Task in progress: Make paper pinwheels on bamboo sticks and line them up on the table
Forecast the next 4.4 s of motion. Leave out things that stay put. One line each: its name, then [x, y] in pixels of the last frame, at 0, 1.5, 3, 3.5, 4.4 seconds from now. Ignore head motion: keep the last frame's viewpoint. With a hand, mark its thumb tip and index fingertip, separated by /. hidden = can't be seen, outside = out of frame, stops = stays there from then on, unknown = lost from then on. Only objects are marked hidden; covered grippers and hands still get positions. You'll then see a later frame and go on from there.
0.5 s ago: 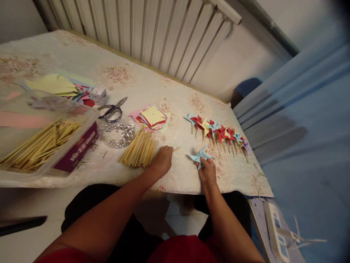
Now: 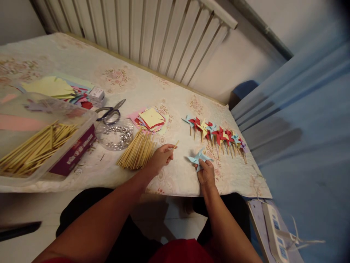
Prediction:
light blue paper pinwheel: [199, 158] [198, 158] [182, 160] [175, 158] [175, 157]
bamboo stick: [169, 155] [165, 158] [168, 161] [170, 162] [172, 162]
left hand: [174, 151]/[176, 149] [175, 149]/[175, 149] [178, 154]/[177, 150] [177, 156]/[176, 154] [179, 158]/[176, 155]
right hand: [199, 159]/[201, 160] [199, 158]/[201, 160] [184, 160]/[185, 159] [180, 157]/[178, 159] [180, 159]/[177, 157]

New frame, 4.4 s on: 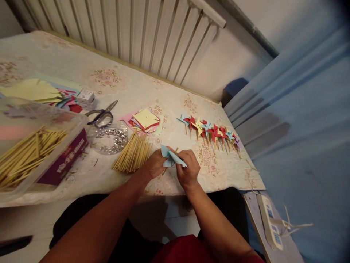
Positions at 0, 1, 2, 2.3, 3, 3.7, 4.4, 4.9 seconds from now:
light blue paper pinwheel: [172, 157] [172, 157] [172, 157] [173, 154] [173, 151] [172, 151] [176, 149] [176, 148]
right hand: [177, 159]/[174, 157] [178, 159]/[175, 158] [179, 159]/[175, 158] [179, 155]/[176, 158] [175, 151]/[176, 151] [175, 151]/[176, 148] [178, 149]/[180, 154] [177, 148]/[180, 153]

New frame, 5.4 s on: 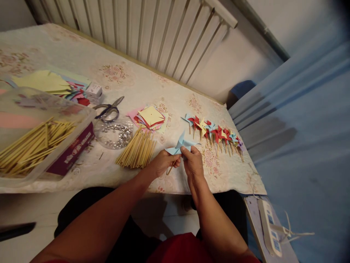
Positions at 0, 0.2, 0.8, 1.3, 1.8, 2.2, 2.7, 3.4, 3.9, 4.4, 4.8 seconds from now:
light blue paper pinwheel: [180, 146] [181, 147] [188, 140] [181, 139] [182, 140] [184, 140] [183, 140] [178, 137] [176, 137] stops
bamboo stick: [174, 161] [175, 163] [178, 156] [176, 153] [177, 154] [178, 153] [178, 155] [176, 155] stops
left hand: [182, 155]/[180, 159] [183, 156]/[181, 161] [181, 158]/[178, 159] [178, 155]/[175, 157] [179, 156]/[175, 157] [179, 159]/[175, 159] [178, 158]/[175, 159] [173, 148]/[170, 145] [164, 140]/[163, 143] [168, 146]/[167, 149] [171, 149]/[169, 152]
right hand: [182, 147]/[184, 152] [182, 147]/[185, 152] [189, 152]/[186, 151] [174, 169]/[173, 168] [172, 169]/[172, 169] [172, 167]/[172, 167] [172, 166]/[174, 168] [172, 165]/[174, 165] stops

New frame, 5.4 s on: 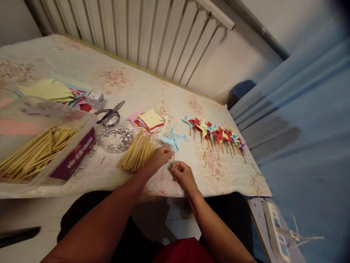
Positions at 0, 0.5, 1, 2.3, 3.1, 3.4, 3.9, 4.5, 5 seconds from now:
light blue paper pinwheel: [173, 140] [173, 139] [178, 139] [230, 149] [240, 140] stops
bamboo stick: [173, 159] [173, 159] [178, 158] [238, 164] [243, 152] stops
right hand: [171, 169]/[172, 169] [171, 169]/[173, 170] [173, 168]/[174, 168] [235, 171]/[232, 171] [239, 160]/[236, 159] [238, 157]/[236, 157] [238, 157]/[235, 156] [238, 156]/[236, 156] [240, 156]/[239, 156]

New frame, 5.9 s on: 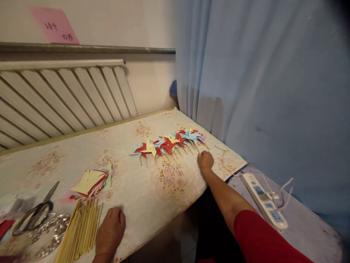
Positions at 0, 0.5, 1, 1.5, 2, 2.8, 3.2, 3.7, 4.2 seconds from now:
left hand: [122, 211]/[121, 212] [122, 211]/[121, 213] [122, 211]/[121, 213] [122, 211]/[121, 213] [122, 211]/[121, 213] [121, 212]/[121, 214] [121, 215]/[122, 216] [119, 218]/[122, 216] [119, 220]/[123, 218]
right hand: [200, 154]/[202, 155] [202, 153]/[203, 154] [203, 153]/[204, 153] [203, 153]/[204, 153] [204, 153]/[204, 153] [205, 159]/[205, 158] [202, 165]/[202, 163] [185, 178]/[184, 177] [164, 193]/[165, 191]

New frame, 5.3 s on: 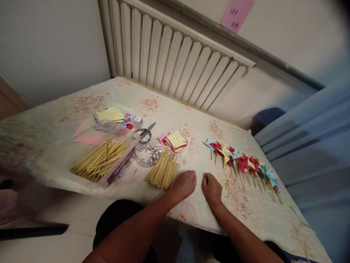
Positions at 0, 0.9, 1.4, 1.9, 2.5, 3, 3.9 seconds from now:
yellow paper square: [176, 140] [176, 140] [175, 138] [176, 136] [188, 132] [195, 148] [193, 164]
left hand: [193, 178]/[195, 181] [189, 173]/[191, 177] [189, 174]/[191, 177] [189, 173]/[191, 177] [190, 170]/[191, 173] [189, 157]/[190, 152] [194, 163]/[195, 156]
right hand: [206, 177]/[204, 176] [182, 147]/[178, 141] [180, 147]/[176, 144] [182, 141]/[178, 141] [197, 132]/[194, 131] [203, 151]/[204, 153] [199, 161]/[199, 162]

